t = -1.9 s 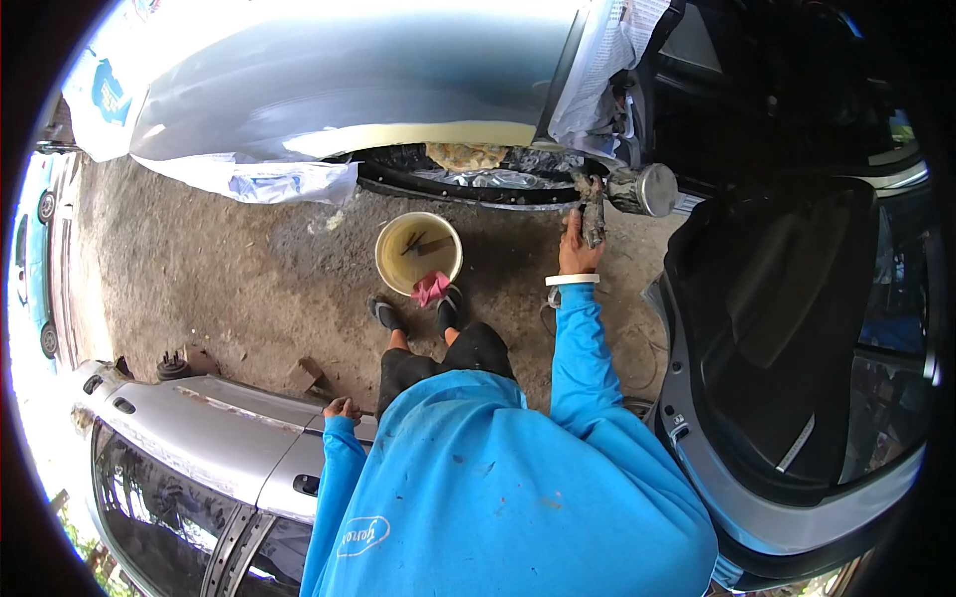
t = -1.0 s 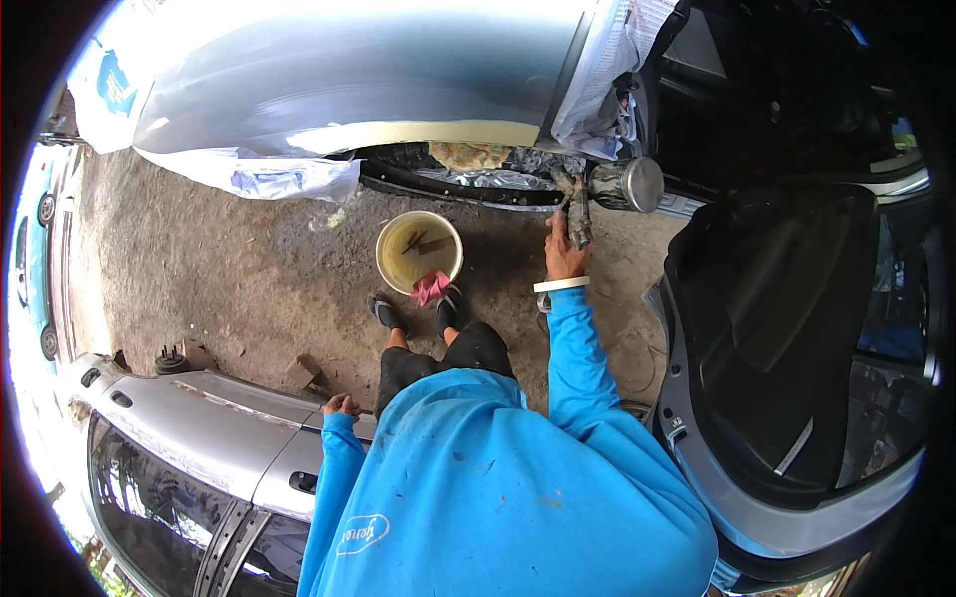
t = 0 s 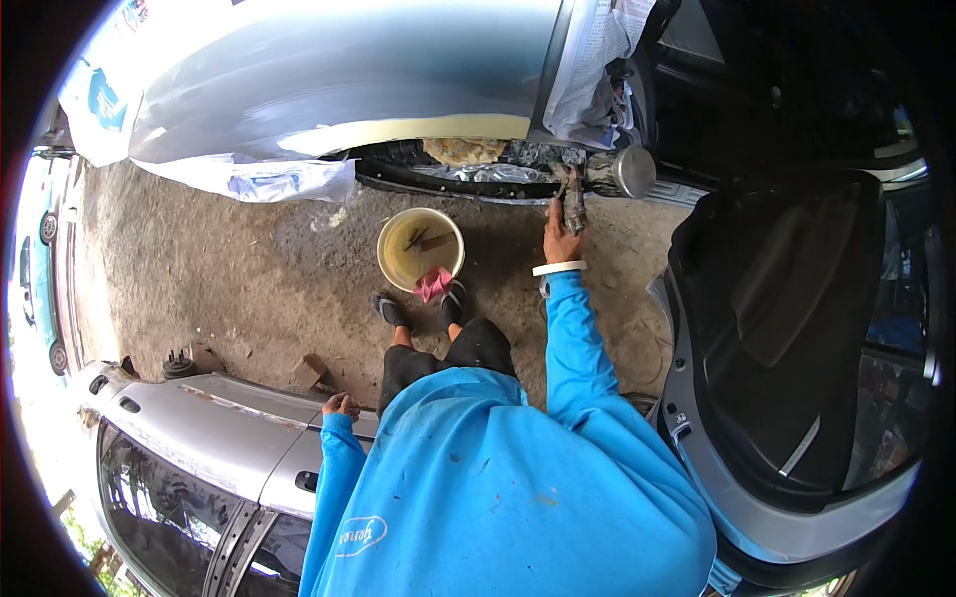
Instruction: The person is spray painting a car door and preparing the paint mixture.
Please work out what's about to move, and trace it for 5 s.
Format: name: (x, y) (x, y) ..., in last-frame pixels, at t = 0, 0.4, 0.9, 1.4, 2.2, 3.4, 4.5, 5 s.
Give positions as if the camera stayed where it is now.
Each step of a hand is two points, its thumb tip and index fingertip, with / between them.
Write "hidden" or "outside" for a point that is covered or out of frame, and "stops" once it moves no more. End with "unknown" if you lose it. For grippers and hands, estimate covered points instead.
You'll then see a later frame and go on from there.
metal paint spray gun with cup: (592, 181) (599, 184) (548, 181) (522, 188) (498, 201) (397, 199) (531, 212) (414, 202)
left hand: (347, 394)/(347, 392) (348, 395)/(349, 394) (351, 396)/(351, 394) (335, 400)/(336, 400) (238, 344)/(241, 343) stops
right hand: (553, 201)/(553, 201) (561, 204)/(563, 201) (514, 213)/(520, 203) (488, 211)/(502, 207) (458, 210)/(470, 212) (371, 225)/(386, 220) (486, 208)/(495, 212) (379, 222)/(394, 216)

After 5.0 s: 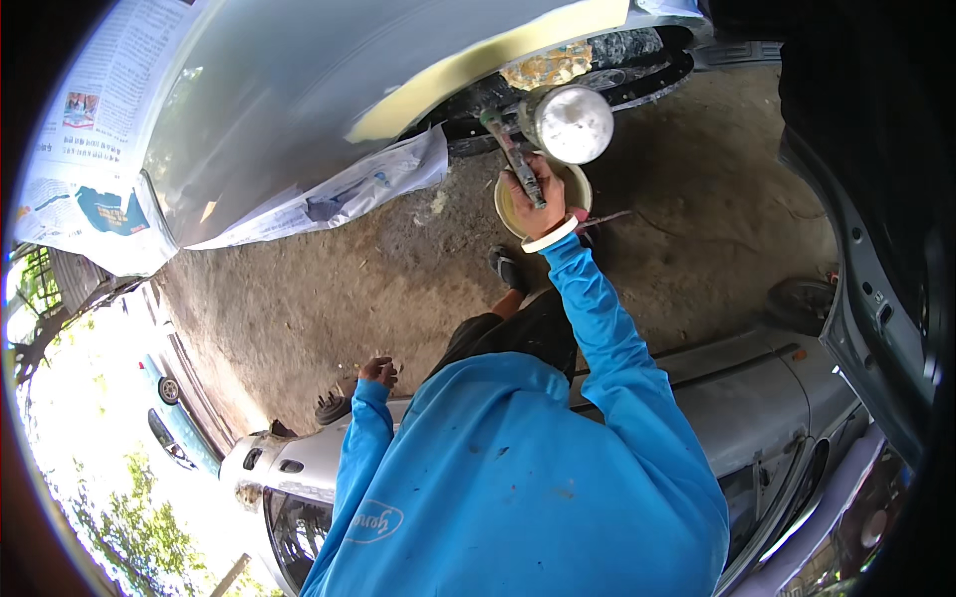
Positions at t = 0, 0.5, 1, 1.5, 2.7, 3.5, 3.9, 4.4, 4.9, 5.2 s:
metal paint spray gun with cup: (533, 139) (477, 161) (579, 150) (668, 105) (754, 124) (722, 58) (720, 57) (748, 43) (714, 75) (632, 111)
left hand: (389, 362)/(390, 358) (396, 365)/(397, 361) (439, 326)/(442, 320) (479, 275)/(475, 271) (607, 50)/(584, 0) (474, 324)/(450, 310) (466, 331)/(449, 324) (456, 348)/(444, 341) (446, 347)/(436, 340) (445, 357)/(435, 351)
right hand: (505, 175)/(518, 163) (472, 202)/(481, 184) (543, 205)/(550, 191) (626, 157)/(630, 143) (713, 186)/(710, 153) (688, 108)/(684, 123) (696, 106)/(690, 103) (725, 77)/(716, 77) (681, 110)/(681, 112) (613, 151)/(623, 145)

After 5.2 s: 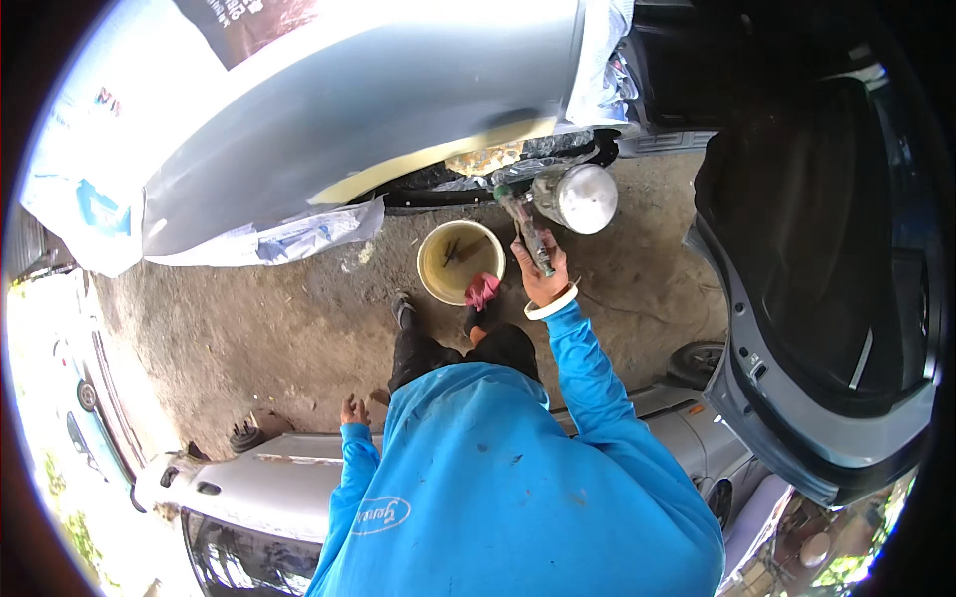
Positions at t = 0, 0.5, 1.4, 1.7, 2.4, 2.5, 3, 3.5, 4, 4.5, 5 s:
metal paint spray gun with cup: (541, 209) (591, 199) (433, 236) (399, 240) (415, 269) (411, 275) (450, 285) (476, 266) (475, 259) (468, 261) (457, 264)
left hand: (360, 399)/(351, 393) (326, 388)/(319, 381) (307, 395)/(301, 388) (303, 400)/(296, 393) (379, 282)/(378, 269) (373, 255)/(366, 240) (392, 213)/(365, 202) (403, 196)/(394, 192) (395, 195)/(373, 194) (376, 200)/(387, 191) (388, 240)/(390, 229)
right hand: (518, 242)/(528, 237) (550, 220)/(558, 219) (409, 272)/(420, 260) (385, 276)/(397, 262) (387, 305)/(394, 289) (389, 312)/(398, 291) (427, 322)/(429, 310) (451, 307)/(455, 294) (458, 306)/(461, 284) (448, 304)/(452, 291) (436, 307)/(443, 293)

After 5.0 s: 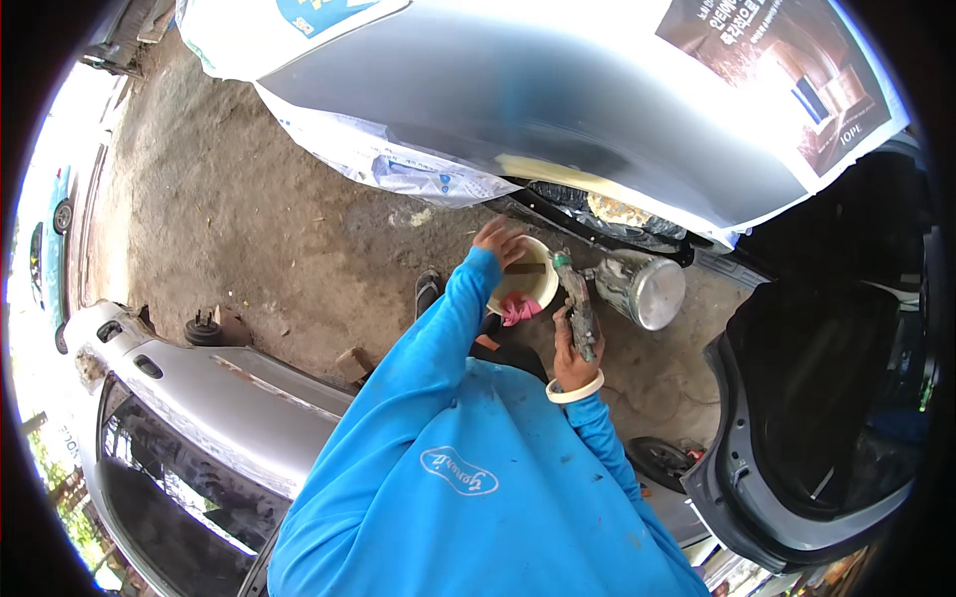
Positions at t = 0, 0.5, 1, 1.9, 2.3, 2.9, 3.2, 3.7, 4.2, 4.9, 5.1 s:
metal paint spray gun with cup: (597, 293) (560, 257) (571, 254) (642, 277) (690, 281) (710, 282) (736, 294) (652, 267) (550, 237) (537, 231) (541, 237)
left hand: (498, 227)/(500, 217) (375, 316)/(375, 308) (347, 283)/(348, 278) (423, 286)/(427, 284) (418, 279)/(423, 271) (380, 292)/(380, 289) (376, 299)/(376, 295) (371, 301)/(371, 298) (348, 305)/(349, 303) (313, 295)/(315, 292) (310, 297)/(312, 295)
right hand: (561, 318)/(567, 309) (522, 285)/(535, 276) (523, 270)/(537, 265) (593, 294)/(603, 288) (644, 291)/(644, 292) (668, 295)/(665, 297) (702, 299)/(694, 305) (608, 283)/(616, 279) (509, 266)/(521, 257) (497, 250)/(509, 252) (501, 253)/(512, 258)

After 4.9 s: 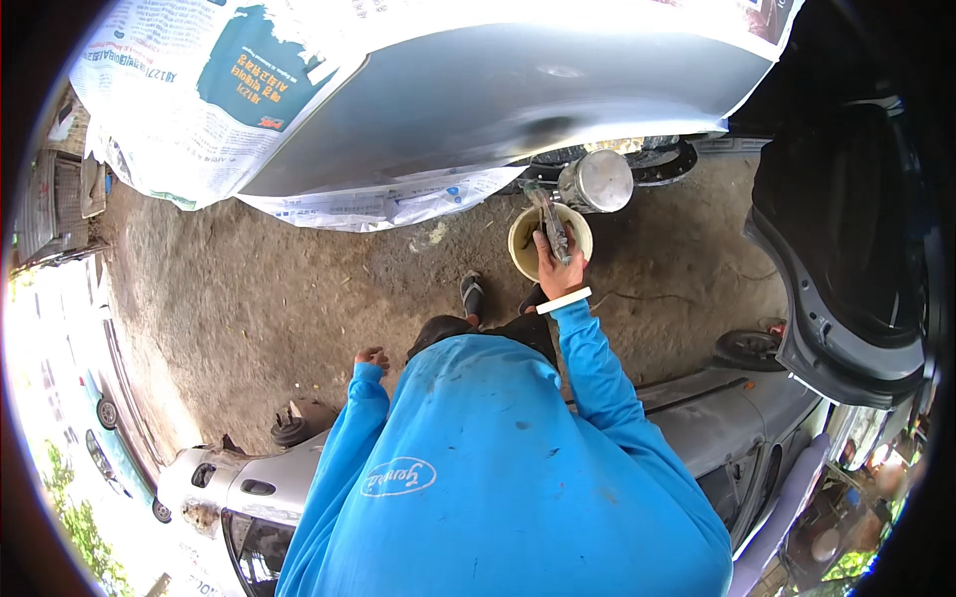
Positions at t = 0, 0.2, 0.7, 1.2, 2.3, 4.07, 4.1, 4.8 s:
metal paint spray gun with cup: (565, 200) (569, 203) (590, 207) (630, 198) (698, 193) (694, 206) (697, 205) (730, 187)
left hand: (381, 348)/(381, 345) (379, 352)/(379, 349) (377, 351)/(378, 347) (375, 344)/(376, 341) (416, 336)/(414, 331) (648, 284)/(655, 273) (649, 282)/(656, 272) (520, 293)/(518, 284)
right hand: (539, 233)/(549, 229) (543, 234)/(553, 233) (560, 232)/(568, 232) (602, 219)/(608, 219) (667, 208)/(666, 209) (668, 234)/(670, 222) (670, 232)/(673, 220) (705, 204)/(703, 204)

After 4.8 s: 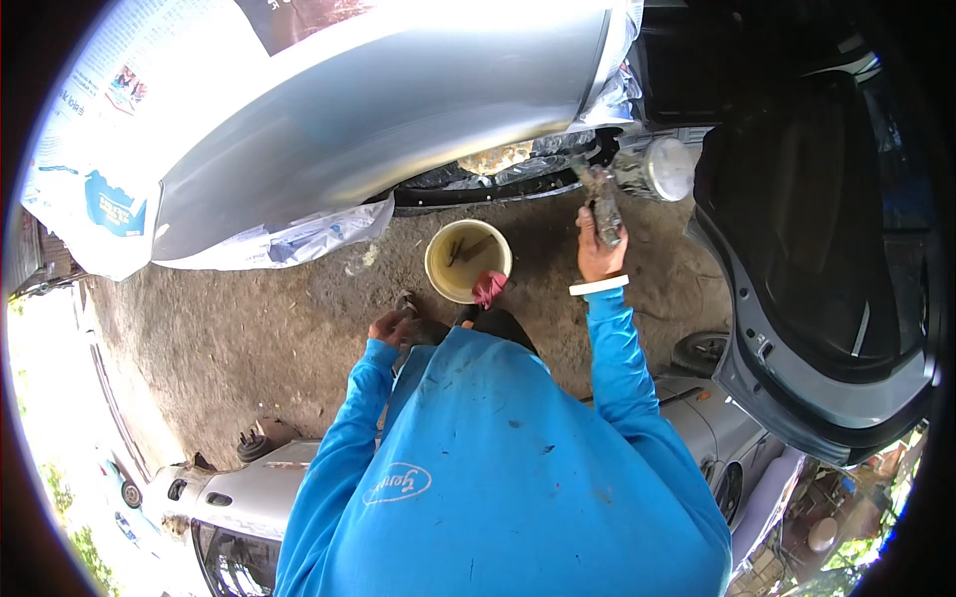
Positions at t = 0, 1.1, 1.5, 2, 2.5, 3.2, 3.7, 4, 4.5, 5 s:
metal paint spray gun with cup: (618, 185) (633, 180) (596, 182) (592, 184) (617, 189) (539, 212) (500, 224) (421, 250) (435, 250) (444, 245)
left hand: (408, 321)/(409, 312) (398, 324)/(399, 316) (396, 325)/(397, 318) (396, 330)/(396, 323) (384, 338)/(385, 331) (336, 344)/(337, 337) (319, 340)/(321, 334) (311, 342)/(313, 336) stops
right hand: (582, 212)/(586, 210) (594, 209)/(600, 207) (570, 220)/(577, 216) (567, 224)/(574, 217) (574, 215)/(584, 209) (502, 239)/(514, 229) (462, 251)/(477, 241) (399, 282)/(414, 267) (408, 282)/(420, 269) (413, 277)/(428, 264)

